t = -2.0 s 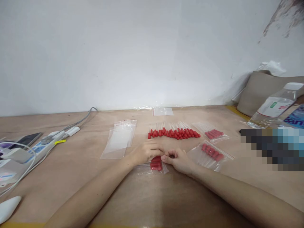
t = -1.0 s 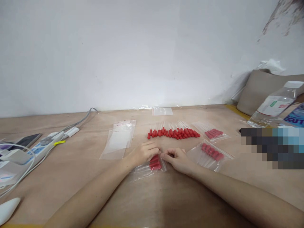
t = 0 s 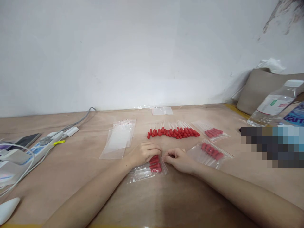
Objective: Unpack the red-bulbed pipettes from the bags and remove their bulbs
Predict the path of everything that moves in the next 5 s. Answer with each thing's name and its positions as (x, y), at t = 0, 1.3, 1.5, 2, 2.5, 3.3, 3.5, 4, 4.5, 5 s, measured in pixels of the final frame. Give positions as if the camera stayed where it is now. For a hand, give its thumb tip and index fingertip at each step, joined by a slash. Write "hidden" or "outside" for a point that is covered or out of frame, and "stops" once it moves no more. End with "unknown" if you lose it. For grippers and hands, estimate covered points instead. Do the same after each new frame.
clear zip bag: (148, 169) (149, 171) (149, 171) (148, 170) (147, 165) (152, 159) stops
left hand: (158, 153)/(162, 155) (161, 154)/(161, 158) (159, 154)/(160, 157) (158, 153)/(159, 156) (156, 150)/(158, 154) (153, 171)/(154, 145) (155, 169)/(150, 138) (153, 173)/(150, 141) (152, 172)/(149, 141) (152, 170)/(149, 140)
right hand: (164, 158)/(168, 165) (161, 162)/(166, 164) (162, 160)/(166, 162) (165, 155)/(164, 159) (165, 157)/(166, 161) (156, 159)/(153, 154) (155, 156)/(155, 151) (157, 162)/(153, 158) (162, 166)/(153, 157) (159, 166)/(152, 156)

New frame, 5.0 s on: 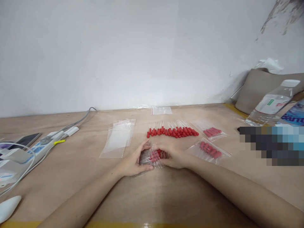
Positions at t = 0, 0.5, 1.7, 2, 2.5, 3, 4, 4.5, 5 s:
bunch of red-bulbed pipettes: (161, 155) (162, 148) (163, 127) (155, 131) hidden hidden hidden hidden hidden
bunch of red-bulbed pipettes: hidden (154, 158) (154, 158) (154, 158) (154, 158) (156, 158) (164, 118) (150, 132) hidden
left hand: (152, 169)/(149, 140) (151, 168)/(148, 140) (151, 167)/(149, 140) (151, 167)/(149, 140) (153, 170)/(152, 140) (152, 173)/(153, 142) (154, 175)/(159, 151) unknown
right hand: (158, 164)/(151, 155) (163, 144)/(161, 143) (162, 123)/(163, 124) (154, 129)/(157, 129) (161, 156)/(156, 154) (159, 160)/(159, 157) (165, 119)/(160, 115) (151, 131)/(150, 132) (167, 130)/(165, 131)

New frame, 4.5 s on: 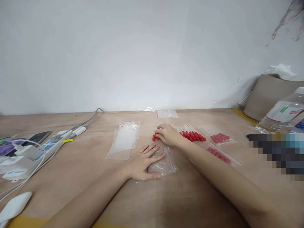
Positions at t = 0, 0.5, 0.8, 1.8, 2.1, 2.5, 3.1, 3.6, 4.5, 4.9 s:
clear zip bag: (158, 162) (156, 161) (155, 163) (126, 140) (123, 142) stops
clear zip bag: (216, 158) (216, 158) (216, 158) (204, 185) (183, 181) (172, 169) (169, 163) (172, 169) (175, 172) (175, 167)
right hand: (157, 134)/(156, 134) (174, 133)/(172, 134) (168, 133)/(168, 133) (204, 170)/(198, 164) (175, 166)/(166, 175) (164, 166)/(166, 156) (166, 162)/(163, 149) (160, 153)/(157, 154) (167, 152)/(166, 156) (172, 154)/(170, 156)

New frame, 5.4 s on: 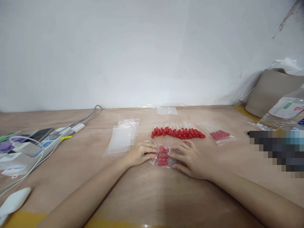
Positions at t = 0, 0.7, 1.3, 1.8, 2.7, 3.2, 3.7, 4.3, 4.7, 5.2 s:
clear zip bag: (166, 156) (167, 150) (166, 150) (166, 149) (165, 149) (166, 148) (168, 150) stops
bunch of red-bulbed pipettes: hidden (161, 148) (161, 146) (160, 145) (152, 145) (125, 122) (148, 132) stops
left hand: (157, 157)/(161, 154) (161, 155)/(161, 150) (158, 151)/(162, 147) (158, 151)/(159, 149) (152, 147)/(152, 145) (127, 124)/(126, 123) (151, 136)/(149, 127) (148, 137)/(147, 131) (161, 149)/(165, 145) (159, 148)/(160, 149)
right hand: (175, 167)/(168, 157) (173, 153)/(168, 147) (177, 156)/(168, 148) (178, 157)/(169, 147) (178, 157)/(169, 148) (180, 158)/(172, 149) (183, 159)/(174, 150) (183, 159)/(174, 150) (184, 160)/(175, 152) (185, 161)/(175, 153)

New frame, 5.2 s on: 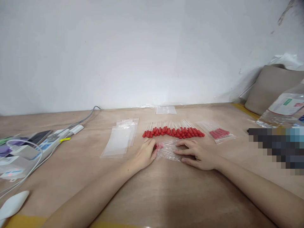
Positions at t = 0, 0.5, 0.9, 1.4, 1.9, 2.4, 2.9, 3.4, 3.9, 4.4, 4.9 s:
clear zip bag: (168, 151) (166, 151) (165, 151) (166, 150) (166, 151) (166, 151) (166, 151) (167, 153) (168, 153) (158, 170) (122, 138)
clear zip bag: (217, 132) (217, 132) (217, 132) (217, 132) (217, 132) (217, 132) (217, 132) (217, 132) (217, 132) (212, 129) (198, 117)
pair of red-bulbed pipettes: (159, 146) (150, 143) (125, 120) (149, 133) (148, 131) (147, 127) (145, 132) stops
left hand: (158, 148)/(159, 149) (150, 144)/(148, 140) (125, 123)/(124, 119) (148, 133)/(154, 130) (149, 133)/(150, 128) (149, 130)/(149, 126) (145, 136)/(147, 129) (160, 160)/(166, 148) (154, 146)/(152, 141) (149, 149)/(146, 144) (110, 135)/(109, 130)
right hand: (183, 161)/(174, 153) (183, 161)/(174, 153) (183, 161)/(174, 153) (183, 160)/(174, 153) (183, 160)/(174, 153) (184, 161)/(174, 153) (183, 161)/(174, 153) (185, 163)/(174, 150) (195, 131)/(193, 131) (211, 131)/(214, 134) (203, 125)/(199, 121)

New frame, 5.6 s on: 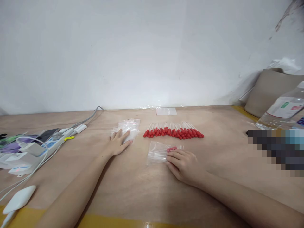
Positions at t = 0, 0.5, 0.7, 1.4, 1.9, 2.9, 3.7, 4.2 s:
clear zip bag: (165, 154) (165, 157) (165, 157) (158, 164) (157, 163) (157, 166) (160, 159) (157, 158)
left hand: (131, 140)/(129, 131) (147, 143)/(148, 133) (163, 162)/(168, 146) (170, 157)/(173, 155) (167, 154)/(168, 155) (167, 158)/(165, 160) (157, 164)/(160, 145) (156, 165)/(158, 144)
right hand: (170, 163)/(165, 161) (179, 148)/(186, 154) (174, 153)/(177, 156) (168, 156)/(174, 162) (172, 154)/(175, 160) (172, 157)/(173, 162) (167, 155)/(165, 157) (160, 154)/(160, 151)

